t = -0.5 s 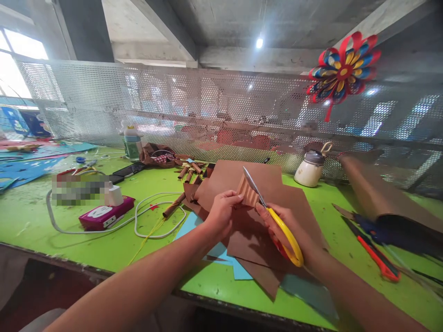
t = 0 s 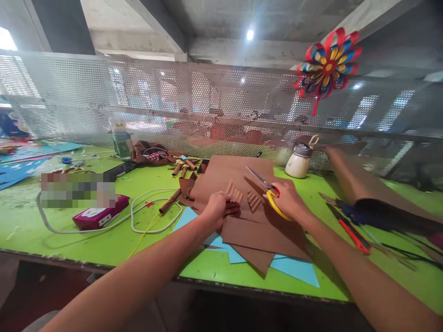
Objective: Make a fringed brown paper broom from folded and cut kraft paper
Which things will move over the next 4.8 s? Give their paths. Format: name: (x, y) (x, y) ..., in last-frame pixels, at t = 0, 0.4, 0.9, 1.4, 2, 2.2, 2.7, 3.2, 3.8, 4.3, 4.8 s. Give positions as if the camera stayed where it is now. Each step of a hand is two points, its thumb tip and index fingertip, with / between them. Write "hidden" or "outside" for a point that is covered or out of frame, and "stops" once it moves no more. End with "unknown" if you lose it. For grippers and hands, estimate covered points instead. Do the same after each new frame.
red and yellow scissors: (269, 191) (267, 198) (272, 199) stops
pleated brown paper piece: (234, 194) (238, 194) (241, 191) (244, 194) (234, 185) (231, 183) (234, 188) (241, 199) (241, 197) (246, 201) (253, 214)
left hand: (234, 197)/(228, 197) (236, 197)/(232, 197) (240, 193)/(234, 195) (241, 195)/(237, 197) (233, 185)/(229, 189) (229, 183)/(226, 187) (232, 188)/(229, 191) (239, 199)/(235, 202) (241, 195)/(237, 200) (244, 196)/(238, 207) (251, 205)/(254, 208)
right hand: (267, 194)/(270, 187) (272, 201)/(270, 198) (251, 188)/(247, 197) (264, 225)/(260, 220) (269, 227)/(263, 231) (249, 223)/(247, 227) (253, 229)/(256, 226) (264, 211)/(262, 210) unknown

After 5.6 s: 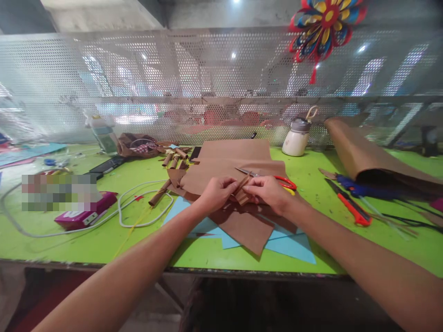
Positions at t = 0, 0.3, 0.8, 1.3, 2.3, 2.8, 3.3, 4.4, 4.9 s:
pleated brown paper piece: (241, 191) (242, 191) (240, 190) (242, 192) (240, 188) (241, 188) (240, 186) (248, 188) (244, 179)
right hand: (243, 188)/(248, 194) (243, 189)/(248, 195) (243, 190)/(244, 194) (242, 189)/(246, 193) (241, 191)/(243, 194) (241, 188)/(244, 192) (240, 188)/(242, 188) (245, 182)/(250, 185) (255, 168)/(254, 177)

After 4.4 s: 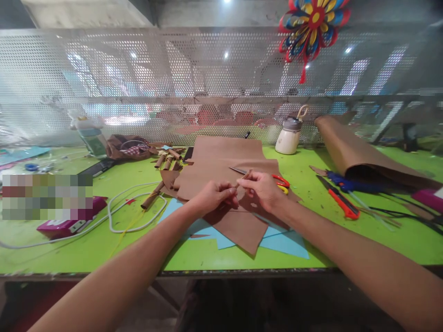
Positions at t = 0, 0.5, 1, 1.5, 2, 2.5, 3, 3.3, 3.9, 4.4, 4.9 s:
pleated brown paper piece: (242, 187) (237, 179) (241, 180) (241, 181) (235, 191) (229, 191) (242, 176) (243, 185) (243, 181) (245, 179) (244, 174)
short brown paper roll: hidden hidden hidden hidden hidden hidden hidden hidden (169, 169) (177, 159) (235, 174)
left hand: (237, 191)/(236, 198) (237, 187)/(233, 194) (239, 190)/(237, 197) (236, 192)/(236, 196) (234, 195)/(235, 197) (234, 195)/(233, 196) (233, 188)/(230, 194) (175, 169)/(175, 172) (172, 184)/(173, 184) (182, 162)/(183, 159) (246, 178)/(241, 178)
right hand: (238, 182)/(244, 184) (248, 168)/(247, 176) (235, 184)/(238, 189) (234, 185)/(237, 191) (234, 192)/(232, 197) (233, 193)/(229, 196) (237, 181)/(237, 182) (238, 191)/(239, 187) (238, 192)/(238, 187) (243, 189)/(241, 181) (239, 187)/(236, 182)

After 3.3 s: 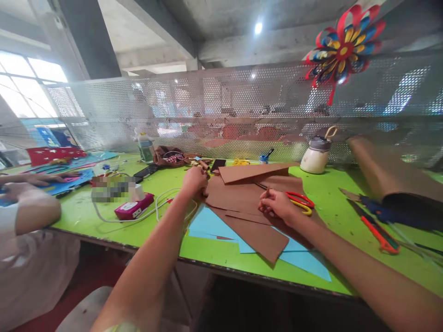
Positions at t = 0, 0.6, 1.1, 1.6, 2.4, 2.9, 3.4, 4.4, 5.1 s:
pleated brown paper piece: (266, 196) (266, 193) (268, 191) (268, 186) (269, 190) (266, 192) (267, 193) (272, 191) (271, 189)
fringed paper broom with yellow string: (189, 197) (189, 197) (189, 197) (189, 197) (189, 197) (189, 197) (209, 186) (257, 160) (260, 170)
short brown paper roll: hidden (202, 175) (211, 169) (260, 185) (212, 166) hidden hidden hidden hidden
left hand: (208, 176)/(207, 179) (203, 188)/(203, 189) (215, 171)/(215, 169) (270, 191)/(265, 190) (221, 166)/(219, 170) (198, 198)/(191, 202) unknown

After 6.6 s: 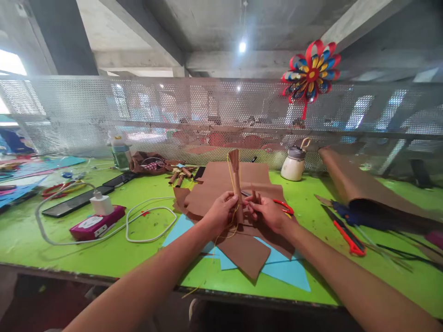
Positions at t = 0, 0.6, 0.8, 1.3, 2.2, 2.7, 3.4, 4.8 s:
pleated brown paper piece: (253, 198) (248, 205) (248, 204) (247, 203) (247, 205) (248, 204) (248, 206) (246, 207)
fringed paper broom with yellow string: (237, 188) (233, 183) (235, 181) (237, 181) (233, 182) stops
right hand: (248, 204)/(247, 202) (242, 212)/(243, 213) (242, 213)/(242, 214) (242, 214)/(244, 212) (240, 215)/(237, 210) (238, 216)/(235, 208) stops

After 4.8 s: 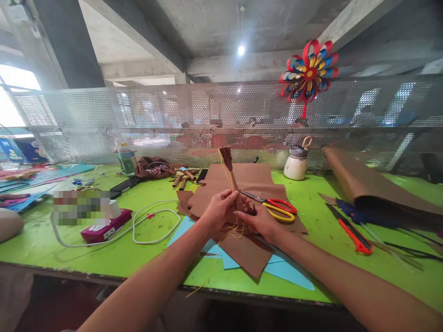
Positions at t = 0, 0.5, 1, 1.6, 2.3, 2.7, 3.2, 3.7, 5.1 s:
pleated brown paper piece: (247, 207) (248, 207) (248, 209) (262, 190) (261, 190) (261, 191) (254, 200) (253, 205) (258, 190)
fringed paper broom with yellow string: (233, 184) (232, 185) (232, 185) (239, 191) (246, 197) (244, 197) (234, 191) (237, 192) (235, 188)
left hand: (238, 193)/(243, 196) (237, 192)/(242, 195) (238, 191)/(242, 191) (240, 196)/(245, 197) (246, 204)/(251, 206) (247, 204)/(249, 206) (236, 193)/(242, 193) (239, 196)/(244, 196) (239, 196)/(239, 197)
right hand: (237, 215)/(236, 208) (236, 216)/(237, 216) (236, 215)/(238, 217) (252, 194)/(252, 198) (251, 195)/(253, 198) (252, 193)/(253, 198) (245, 204)/(245, 206) (241, 210)/(244, 213) (253, 193)/(245, 197)

